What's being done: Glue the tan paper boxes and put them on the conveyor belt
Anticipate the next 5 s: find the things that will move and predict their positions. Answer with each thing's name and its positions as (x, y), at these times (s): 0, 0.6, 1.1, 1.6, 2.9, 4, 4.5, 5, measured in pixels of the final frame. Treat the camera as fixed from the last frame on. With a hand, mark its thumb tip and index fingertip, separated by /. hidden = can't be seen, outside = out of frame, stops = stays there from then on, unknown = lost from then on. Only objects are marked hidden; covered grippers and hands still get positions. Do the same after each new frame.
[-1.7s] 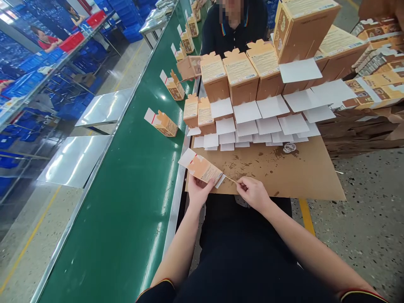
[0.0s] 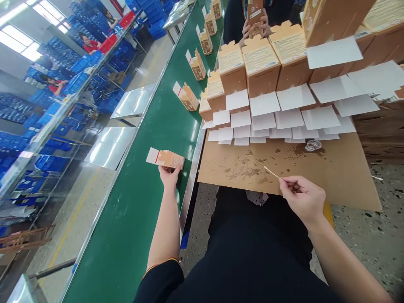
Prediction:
thin glue swab: (273, 173) (296, 170) (329, 148) (311, 151) (260, 178) (291, 168) (319, 156) (322, 148)
tan paper box: (169, 159) (203, 64) stops
tan paper box: hidden hidden (192, 111) (215, 159) (227, 167) (191, 114) stops
tan paper box: hidden hidden hidden (204, 111) (204, 111) (204, 111) (188, 115) (217, 159)
left hand: (182, 161)/(166, 160) (189, 115)/(188, 115) (190, 122)/(188, 120) (222, 169)/(210, 157) (231, 176)/(213, 168) (196, 111)/(194, 113) (191, 131)/(186, 125) (223, 168)/(213, 157)
right hand: (279, 178)/(279, 182) (303, 177)/(303, 180) (329, 155)/(335, 163) (309, 160)/(310, 165) (265, 183)/(265, 189) (298, 174)/(299, 178) (320, 161)/(324, 168) (318, 150)/(327, 158)

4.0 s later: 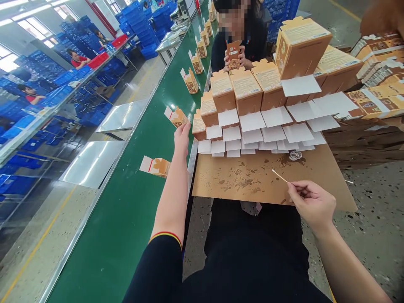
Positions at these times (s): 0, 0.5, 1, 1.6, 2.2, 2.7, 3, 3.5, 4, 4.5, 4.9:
thin glue swab: (280, 177) (302, 166) (303, 158) (236, 193) (253, 187) (261, 188) (264, 182) (275, 179) (297, 176) (301, 157) (261, 180)
tan paper box: (199, 126) (184, 131) (212, 172) (214, 169) (224, 178) (186, 178) (160, 179) (188, 118) stops
left hand: (190, 126)/(188, 128) (186, 145)/(180, 139) (218, 180)/(207, 170) (222, 178)/(208, 170) (231, 189)/(212, 180) unknown
right hand: (287, 182)/(288, 186) (303, 170)/(308, 176) (300, 160)/(308, 166) (243, 197)/(244, 203) (258, 192)/(259, 197) (266, 193)/(266, 199) (271, 187)/(270, 193) (282, 184)/(282, 190) (304, 183)/(304, 187) (304, 162)/(306, 165) (271, 186)/(269, 189)

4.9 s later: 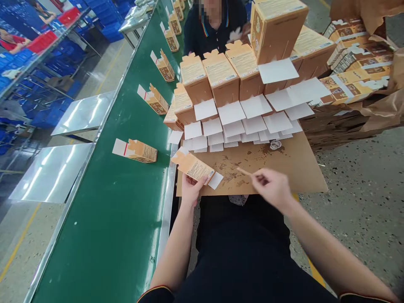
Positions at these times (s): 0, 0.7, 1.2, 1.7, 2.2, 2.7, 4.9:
thin glue swab: (245, 172) (236, 178) (248, 181) (250, 175) (268, 167) (286, 151) (252, 176)
tan paper box: (194, 167) (204, 173) (210, 177) (134, 180) (152, 103) stops
tan paper box: (173, 116) (173, 116) (173, 116) (173, 116) (173, 116) (164, 129) (165, 179)
left hand: (206, 177)/(195, 168) (216, 182)/(198, 172) (218, 184)/(198, 175) (157, 178)/(128, 180) (155, 128)/(149, 127) (156, 135)/(158, 136) (181, 178)/(157, 174)
right hand: (254, 177)/(253, 180) (241, 183)/(242, 188) (252, 186)/(253, 191) (256, 180)/(256, 185) (274, 172)/(274, 177) (288, 157)/(290, 163) (258, 181)/(257, 187)

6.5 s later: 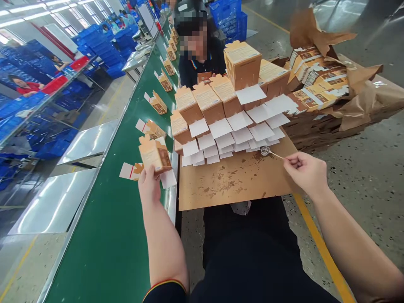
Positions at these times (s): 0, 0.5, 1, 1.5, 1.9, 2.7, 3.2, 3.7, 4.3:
thin glue swab: (277, 155) (273, 150) (226, 196) (238, 185) (244, 185) (251, 173) (272, 162) (274, 151) (256, 164)
tan paper box: (155, 157) (185, 185) (196, 180) (205, 184) (210, 185) (176, 163) (148, 145) stops
tan paper box: hidden (171, 137) (171, 137) (171, 137) (171, 137) (171, 137) (171, 137) (155, 149) (191, 179)
left hand: (154, 162)/(155, 162) (203, 191)/(189, 178) (210, 187)/(195, 180) (217, 192)/(200, 186) (217, 193)/(201, 187) unknown
right hand: (280, 158)/(285, 164) (276, 153)/(280, 156) (232, 200)/(233, 206) (243, 189)/(245, 194) (250, 190)/(251, 195) (260, 179)/(260, 182) (277, 169)/(280, 171) (278, 157)/(282, 160) (261, 170)/(262, 174)

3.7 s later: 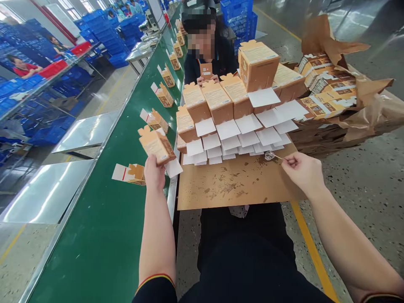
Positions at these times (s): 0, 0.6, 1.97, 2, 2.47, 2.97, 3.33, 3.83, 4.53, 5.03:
thin glue swab: (278, 157) (259, 168) (240, 191) (240, 190) (244, 181) (264, 171) (264, 173) (263, 171) (274, 157) (264, 164)
tan paper box: (158, 146) (193, 179) (208, 186) (208, 186) (133, 196) (156, 125) stops
tan paper box: hidden hidden hidden hidden (177, 133) (177, 133) (178, 132) (149, 127) (182, 187) (190, 182)
left hand: (156, 151)/(160, 151) (205, 189)/(192, 180) (215, 196)/(200, 189) (215, 196)/(200, 189) (151, 195)/(126, 201) (160, 160)/(149, 157) (179, 130)/(177, 135) (154, 135)/(148, 132) (192, 194)/(181, 182) (200, 189)/(188, 181)
right hand: (281, 162)/(285, 165) (263, 175)/(264, 179) (247, 195)/(247, 201) (246, 195)/(247, 201) (250, 186)/(251, 191) (269, 178)/(272, 181) (271, 179)/(271, 181) (268, 177)/(271, 179) (279, 161)/(281, 164) (267, 170)/(267, 173)

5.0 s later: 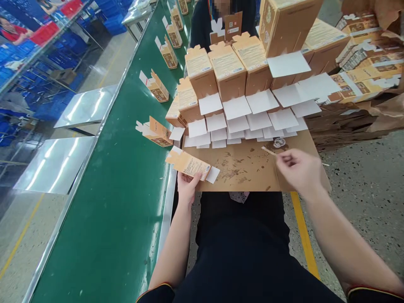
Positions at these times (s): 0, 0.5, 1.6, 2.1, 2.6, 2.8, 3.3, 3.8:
thin glue swab: (270, 151) (223, 182) (247, 173) (257, 166) (257, 164) (259, 164) (262, 160) (270, 155)
tan paper box: (190, 165) (194, 165) (158, 175) (119, 169) stops
tan paper box: hidden hidden hidden hidden (172, 92) (172, 92) (172, 91) (146, 96)
left hand: (200, 173)/(189, 164) (205, 173)/(192, 164) (175, 174)/(154, 172) (140, 181)/(125, 182) (184, 122)/(172, 116) (186, 128)/(170, 116) (169, 88)/(170, 98) (148, 105)/(150, 104)
right hand: (273, 158)/(272, 161) (230, 184)/(231, 190) (252, 178)/(253, 184) (263, 170)/(263, 175) (263, 170)/(263, 175) (265, 168)/(266, 173) (267, 165)/(269, 171) (276, 159)/(277, 163)

